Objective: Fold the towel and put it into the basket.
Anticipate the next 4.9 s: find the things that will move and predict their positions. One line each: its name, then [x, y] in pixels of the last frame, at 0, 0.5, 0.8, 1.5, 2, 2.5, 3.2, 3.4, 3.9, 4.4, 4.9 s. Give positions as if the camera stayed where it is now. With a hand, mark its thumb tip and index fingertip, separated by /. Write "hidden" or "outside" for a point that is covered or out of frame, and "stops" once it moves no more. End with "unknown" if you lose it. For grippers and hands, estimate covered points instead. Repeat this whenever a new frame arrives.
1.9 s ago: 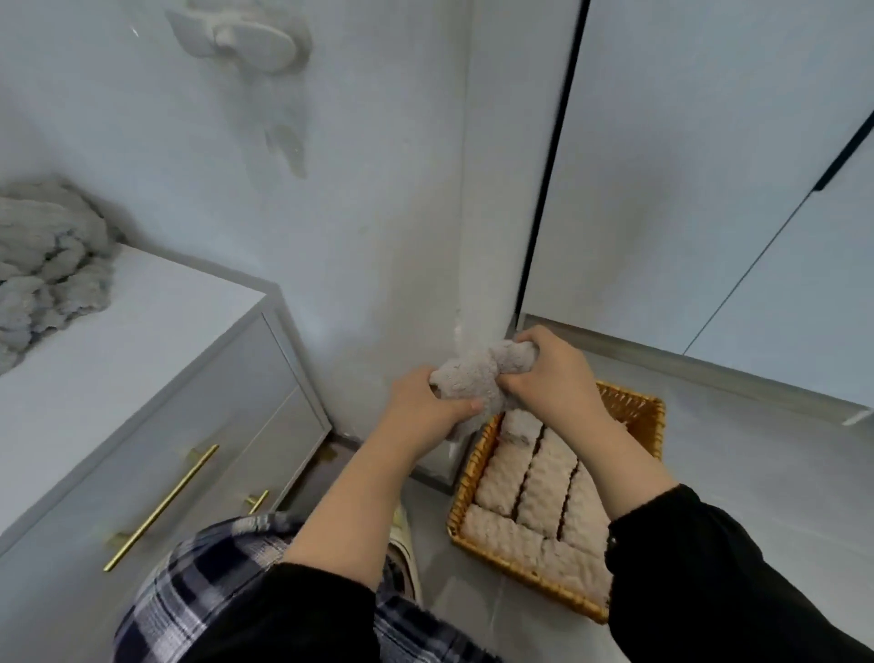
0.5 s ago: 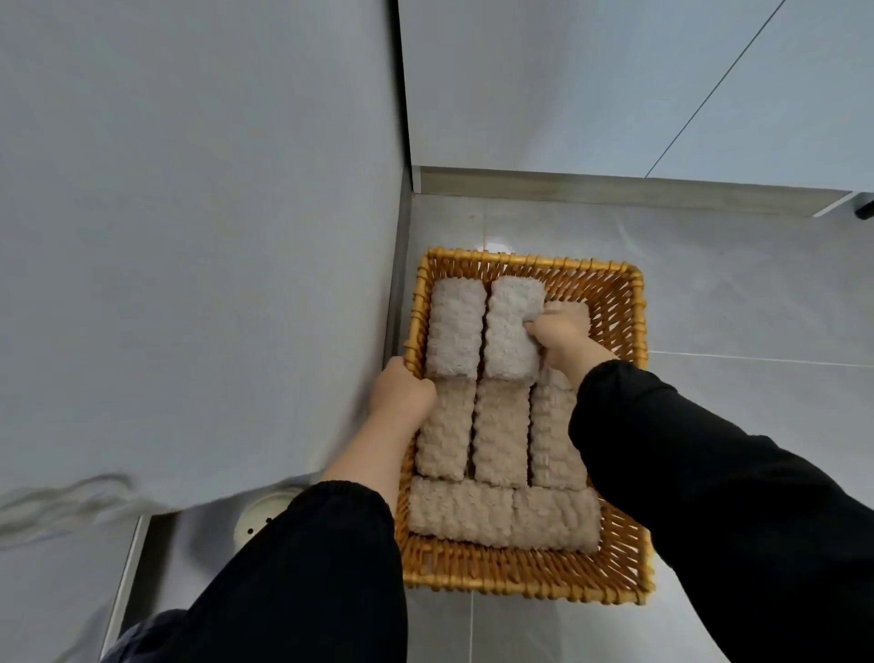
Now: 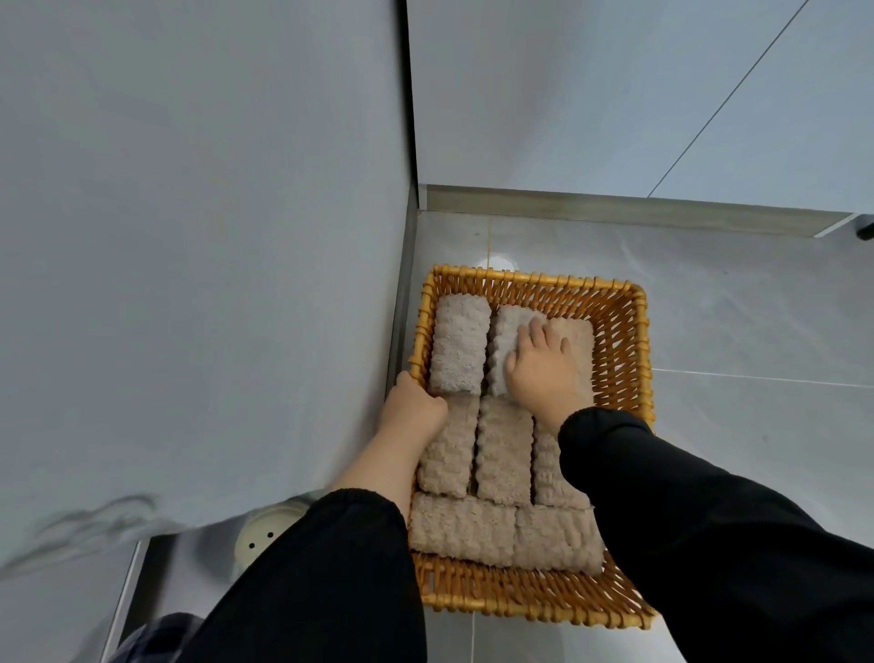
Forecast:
gray textured towel: [509, 342] [530, 374] [530, 374] hidden hidden hidden hidden hidden hidden hidden hidden
left hand: [433, 402]/[420, 388] [466, 348]/[447, 282] [514, 324]/[525, 133] unknown
right hand: [513, 350]/[526, 324] [528, 310]/[537, 275] [645, 201]/[659, 100] unknown

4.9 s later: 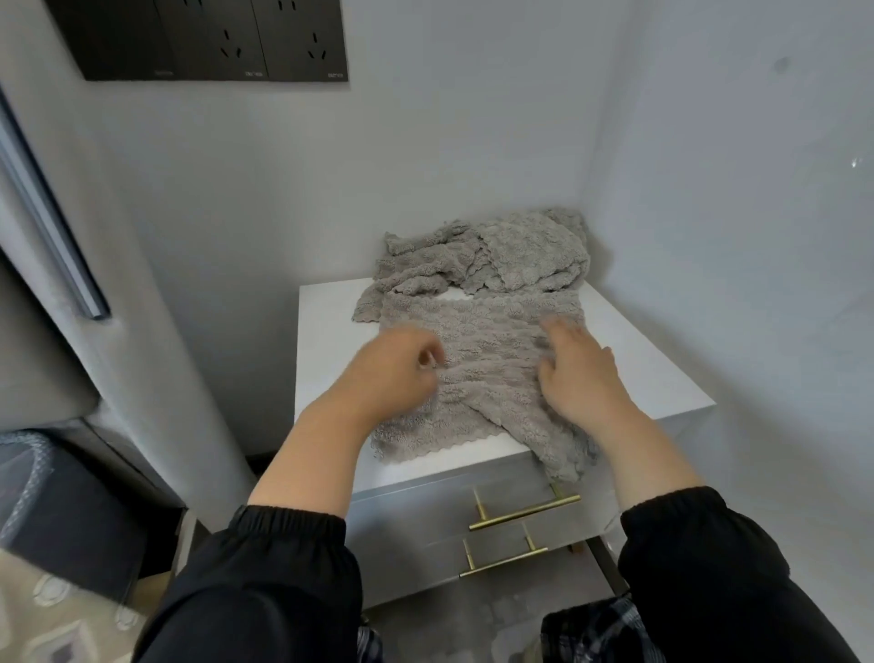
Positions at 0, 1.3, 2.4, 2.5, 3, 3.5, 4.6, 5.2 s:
gray textured towel: [485, 376] [491, 404] [498, 387] [494, 345] [505, 363] [505, 367] [506, 371] [503, 421]
left hand: [431, 372]/[441, 363] [458, 349]/[450, 354] [394, 292]/[404, 285] [397, 266]/[406, 258] [393, 316]/[400, 307] [393, 364]/[403, 350] [484, 407]/[480, 361] [519, 416]/[521, 368]
right hand: [543, 353]/[542, 314] [542, 335]/[550, 366] [585, 286]/[577, 287] [603, 255]/[586, 256] [617, 323]/[621, 310] [631, 371]/[616, 350] [612, 393]/[648, 415] [599, 382]/[635, 393]

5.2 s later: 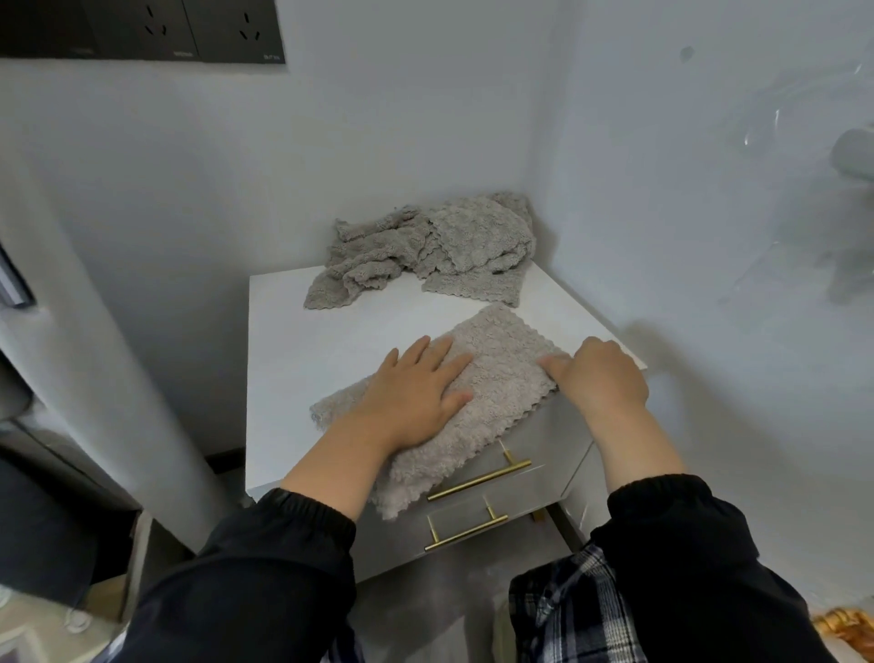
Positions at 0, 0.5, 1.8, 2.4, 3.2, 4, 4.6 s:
gray textured towel: [457, 396] [463, 386] [449, 390] [446, 380] [448, 395] [450, 395] [448, 364]
left hand: [469, 388]/[470, 344] [471, 386]/[466, 347] [408, 301]/[395, 303] [384, 301]/[387, 297] [397, 311]/[388, 339] [399, 357]/[398, 306] [389, 326]/[403, 304]
right hand: [543, 353]/[576, 361] [535, 336]/[544, 338] [468, 287]/[486, 298] [484, 286]/[479, 285] [476, 323]/[479, 335] [469, 340]/[465, 302] [482, 321]/[465, 302]

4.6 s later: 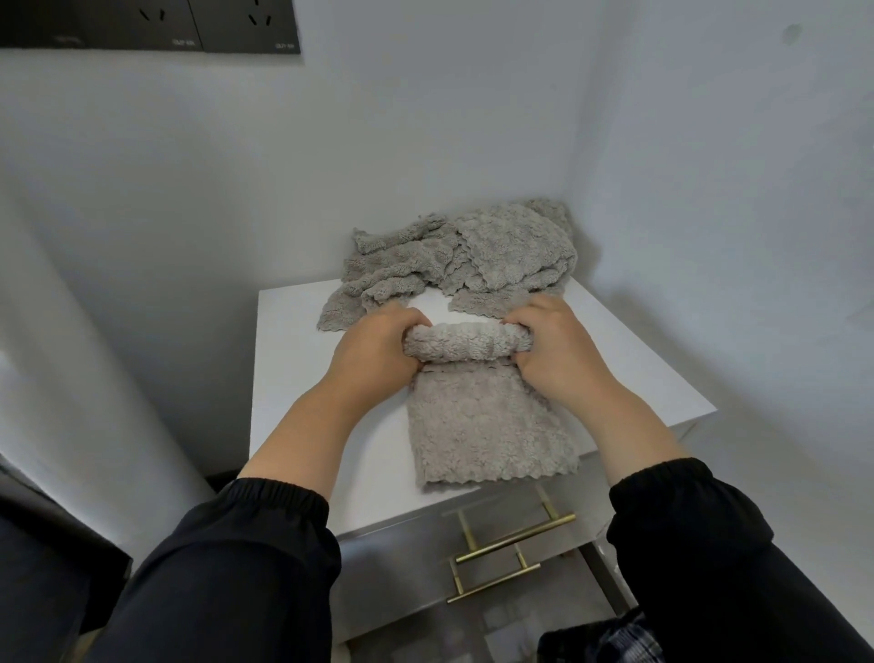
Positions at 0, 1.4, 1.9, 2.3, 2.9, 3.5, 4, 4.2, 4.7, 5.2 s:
gray textured towel: [481, 399] [490, 418] [484, 378] [495, 405] [503, 418] [506, 405] [529, 384] [567, 392] outside outside
left hand: [413, 355]/[429, 330] [443, 404]/[430, 391] [446, 373]/[431, 342] [467, 358]/[438, 380] [482, 413]/[463, 373] [489, 411]/[455, 398] [517, 392]/[492, 364] [540, 401]/[528, 369] [783, 509]/[777, 476] outside
right hand: [520, 350]/[500, 328] [508, 393]/[498, 343] [513, 370]/[505, 324] [503, 369]/[506, 365] [513, 405]/[523, 383] [509, 352]/[518, 374] [567, 322]/[586, 360] [590, 329]/[613, 363] outside outside

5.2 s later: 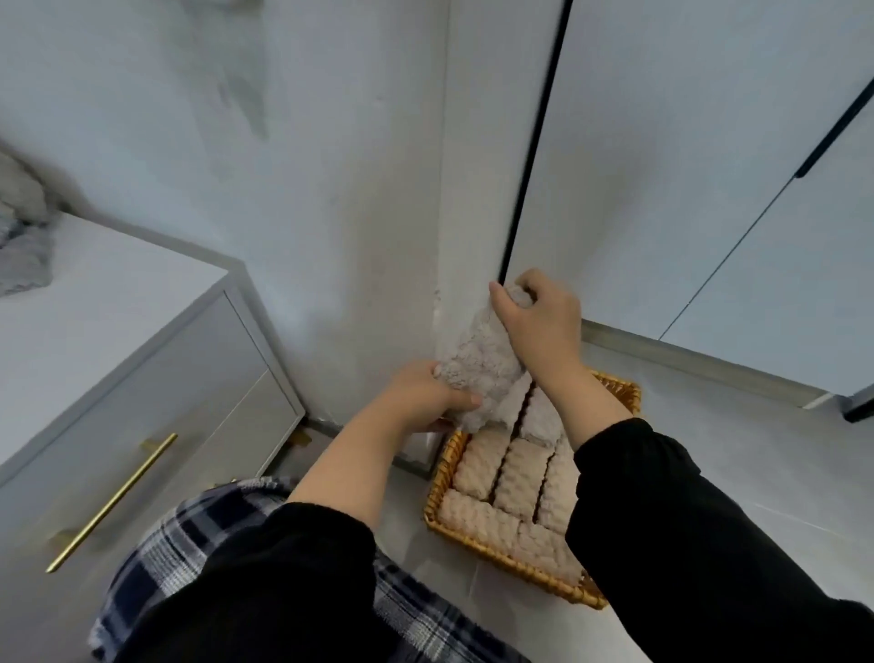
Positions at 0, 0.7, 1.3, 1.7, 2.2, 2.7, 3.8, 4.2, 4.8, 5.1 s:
gray textured towel: [486, 362] [565, 362] [592, 424] [590, 426] [601, 425] [601, 425] hidden hidden hidden hidden
left hand: [483, 402]/[478, 385] [548, 388]/[533, 380] [469, 419]/[475, 427] [471, 424]/[474, 432] [492, 402]/[492, 371] [492, 322]/[511, 266] outside outside outside outside
right hand: [495, 285]/[513, 310] [566, 370]/[564, 362] [609, 424]/[611, 421] [589, 435]/[607, 420] [567, 396]/[577, 381] [582, 260]/[586, 224] [18, 328]/[35, 284] outside outside outside

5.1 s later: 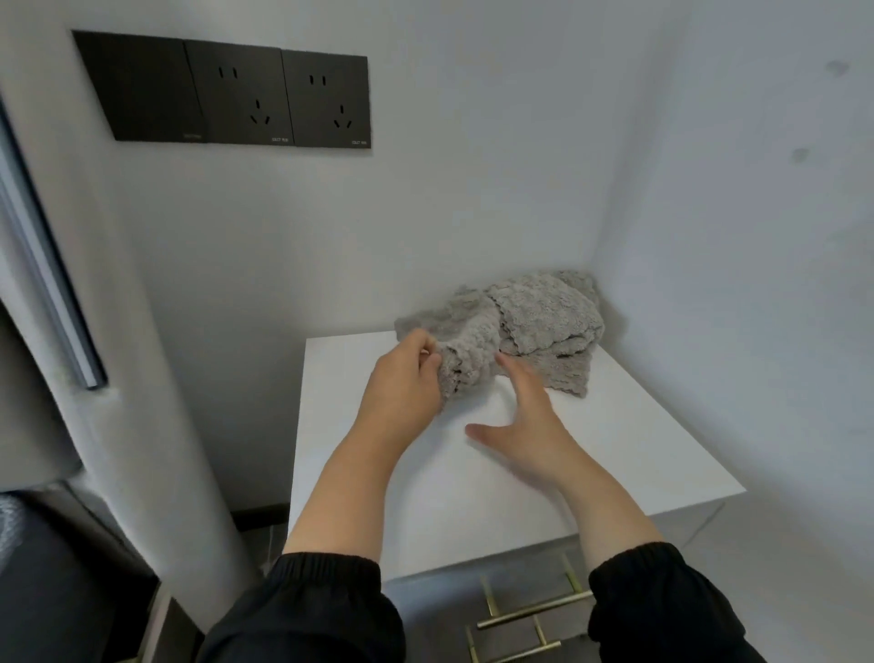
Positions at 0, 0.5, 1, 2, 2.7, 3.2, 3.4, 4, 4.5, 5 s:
gray textured towel: [453, 344] [497, 434] [494, 468] [507, 429] [504, 469] [504, 478] [501, 492] [495, 488] stops
left hand: [430, 350]/[438, 362] [467, 445]/[453, 450] [419, 386]/[388, 370] [430, 401]/[397, 367] [465, 506]/[435, 533] [487, 443]/[473, 425] [469, 418]/[452, 432] [488, 428]/[469, 383] [394, 399]/[387, 385] [388, 390]/[393, 381]
right hand: [465, 425]/[492, 351] [558, 397]/[540, 396] [614, 381]/[602, 385] [596, 385]/[602, 347] [660, 474]/[674, 443] [565, 449]/[562, 455] [579, 423]/[583, 446] [564, 411]/[568, 392] [576, 410]/[580, 402] [594, 398]/[595, 397]

